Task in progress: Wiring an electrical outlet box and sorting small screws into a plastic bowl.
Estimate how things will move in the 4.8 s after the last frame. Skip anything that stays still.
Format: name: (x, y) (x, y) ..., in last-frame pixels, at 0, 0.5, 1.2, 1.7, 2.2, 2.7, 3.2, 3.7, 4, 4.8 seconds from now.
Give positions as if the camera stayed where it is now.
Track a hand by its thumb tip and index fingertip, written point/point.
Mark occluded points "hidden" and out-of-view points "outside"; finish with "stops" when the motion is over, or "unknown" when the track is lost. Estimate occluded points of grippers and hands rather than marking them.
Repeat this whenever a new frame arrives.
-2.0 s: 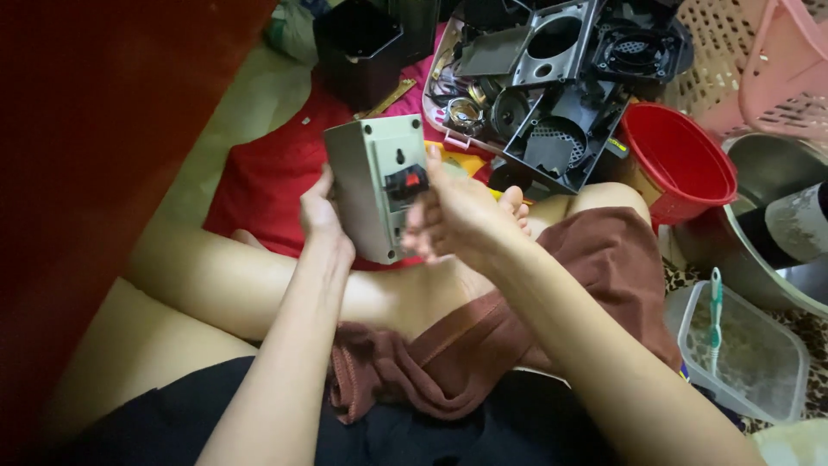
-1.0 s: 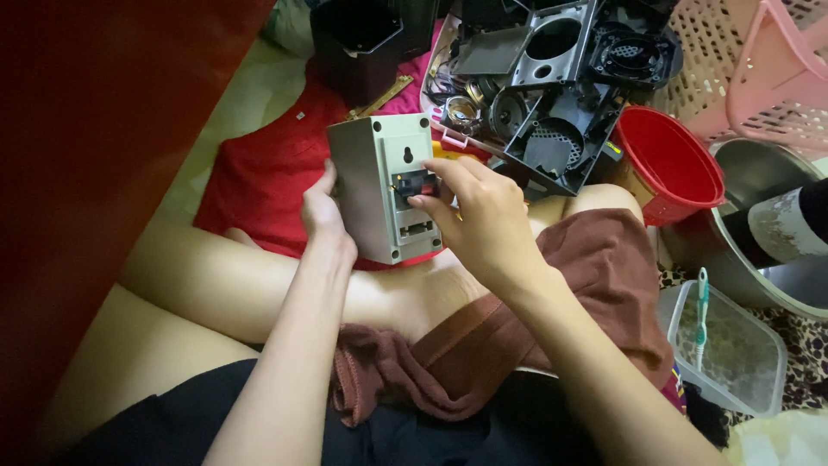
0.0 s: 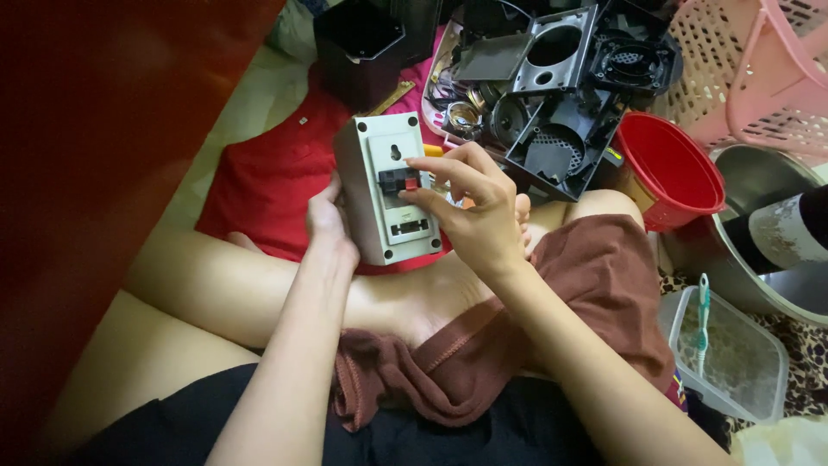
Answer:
grey plastic box housing: (387, 185) (390, 187) (394, 192) (384, 181) (389, 185) (392, 183) (404, 163) (402, 150) (425, 154) (416, 172)
black and red wire terminal clip: (400, 181) (405, 192) (411, 188) (428, 176) (436, 175) hidden hidden hidden hidden hidden
left hand: (337, 167)/(350, 175) (337, 165)/(348, 177) (341, 168)/(354, 182) (330, 158)/(356, 188) (339, 164)/(370, 192) (343, 163)/(375, 188) (367, 132)/(387, 178) (450, 178)/(439, 209) (438, 171)/(432, 157) (400, 148)/(400, 185)
right hand: (403, 191)/(408, 159) (414, 171)/(432, 159) (416, 160)/(439, 153) (427, 148)/(454, 154) (448, 143)/(448, 184) (446, 161)/(453, 176) (412, 157)/(456, 141) (443, 154)/(462, 167) (452, 152)/(452, 166) (465, 157)/(442, 163)

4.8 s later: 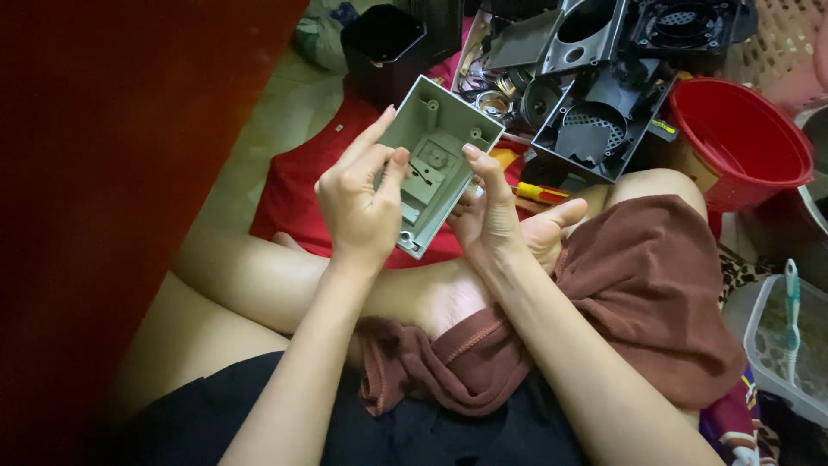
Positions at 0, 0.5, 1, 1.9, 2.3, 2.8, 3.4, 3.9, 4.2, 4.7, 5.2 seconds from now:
grey plastic box housing: (428, 166) (401, 185) (408, 212) (419, 213) (407, 209) (361, 194) (364, 192) stops
red oval plastic bowl: (735, 142) (735, 142) (735, 142) (718, 151) (753, 130) (584, 140) (536, 196) (542, 188) (531, 190) stops
left hand: (404, 144)/(409, 179) (385, 155)/(379, 184) (397, 185)/(392, 203) (403, 184)/(401, 199) (385, 181)/(390, 182) (338, 166)/(344, 173) (341, 167)/(346, 176) (351, 166)/(356, 172) (353, 162)/(358, 184) (350, 162)/(353, 182) (347, 164)/(351, 181)
right hand: (475, 145)/(462, 154) (431, 170)/(470, 174) (423, 185)/(468, 168) (762, 167)/(709, 202) (769, 200)/(741, 203) (662, 208)/(646, 232) (612, 233)/(613, 247) (627, 202)/(676, 179) (543, 216)/(543, 197) (495, 216)/(488, 204) (526, 216)/(502, 223)

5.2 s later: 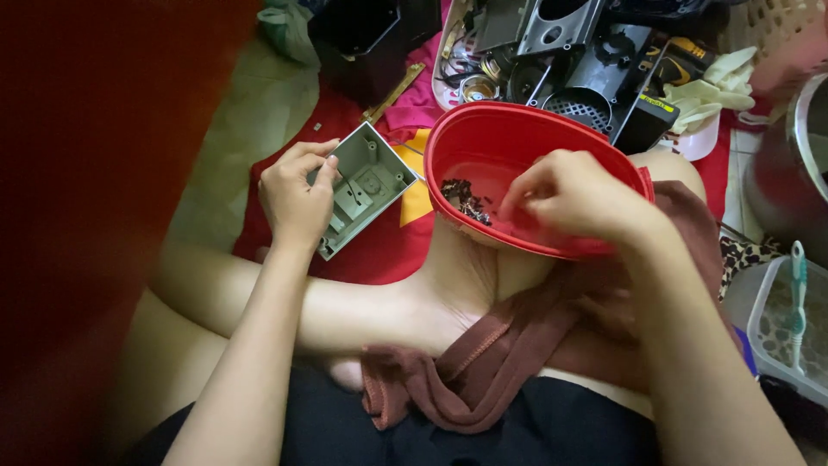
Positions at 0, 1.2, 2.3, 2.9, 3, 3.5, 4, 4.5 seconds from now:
right hand: (532, 205)/(505, 213) (519, 202)/(470, 201) (521, 212)/(485, 213) (492, 237)/(480, 216) (486, 237)/(477, 220) (485, 236)/(483, 228) (519, 221)/(508, 215) (547, 229)/(536, 223)

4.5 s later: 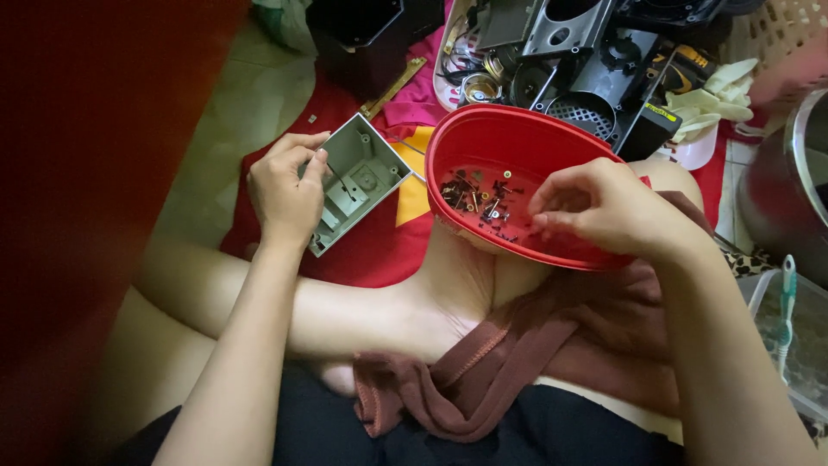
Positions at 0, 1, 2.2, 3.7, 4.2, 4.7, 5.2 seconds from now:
small black screw: hidden hidden hidden hidden hidden (502, 189) (534, 187)
left hand: (319, 158)/(327, 169) (326, 148)/(332, 171) (332, 151)/(336, 174) (333, 152)/(338, 176) (336, 155)/(339, 178) (338, 156)/(341, 178) (332, 161)/(340, 164)
right hand: (549, 229)/(537, 223) (542, 226)/(559, 221) (500, 207)/(461, 200) (463, 207)/(456, 200) (457, 205)/(458, 197) (516, 205)/(506, 188) (544, 195)/(542, 194)

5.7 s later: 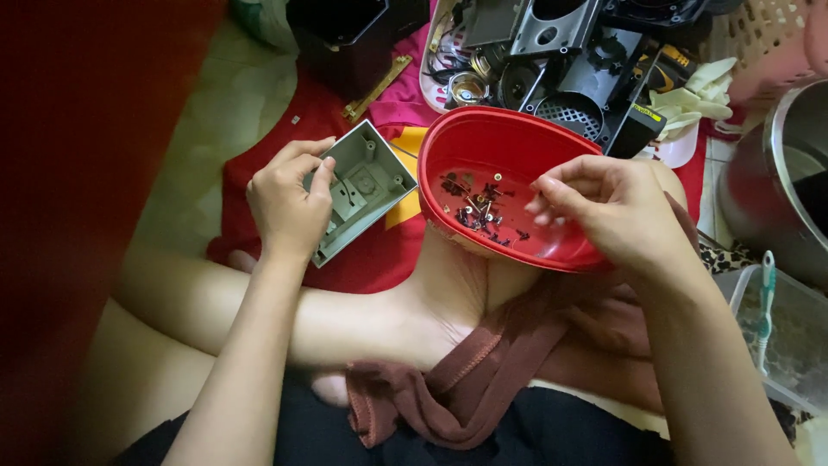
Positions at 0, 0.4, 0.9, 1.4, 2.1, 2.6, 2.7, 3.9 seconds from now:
right hand: (547, 186)/(538, 191) (552, 173)/(529, 172) (554, 188)/(541, 187) (549, 183)/(517, 183) (547, 191)/(529, 192) (540, 203)/(544, 198) (540, 203)/(545, 199) (553, 209)/(537, 196)

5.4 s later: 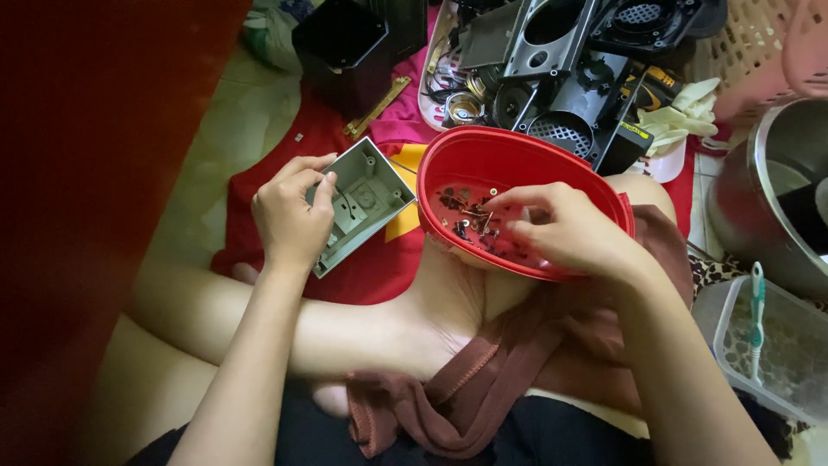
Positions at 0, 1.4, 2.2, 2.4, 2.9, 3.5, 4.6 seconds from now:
right hand: (513, 229)/(486, 218) (504, 226)/(470, 231) (464, 247)/(457, 238) (464, 246)/(457, 240) (472, 252)/(466, 236) (476, 256)/(468, 244) (500, 231)/(496, 226)

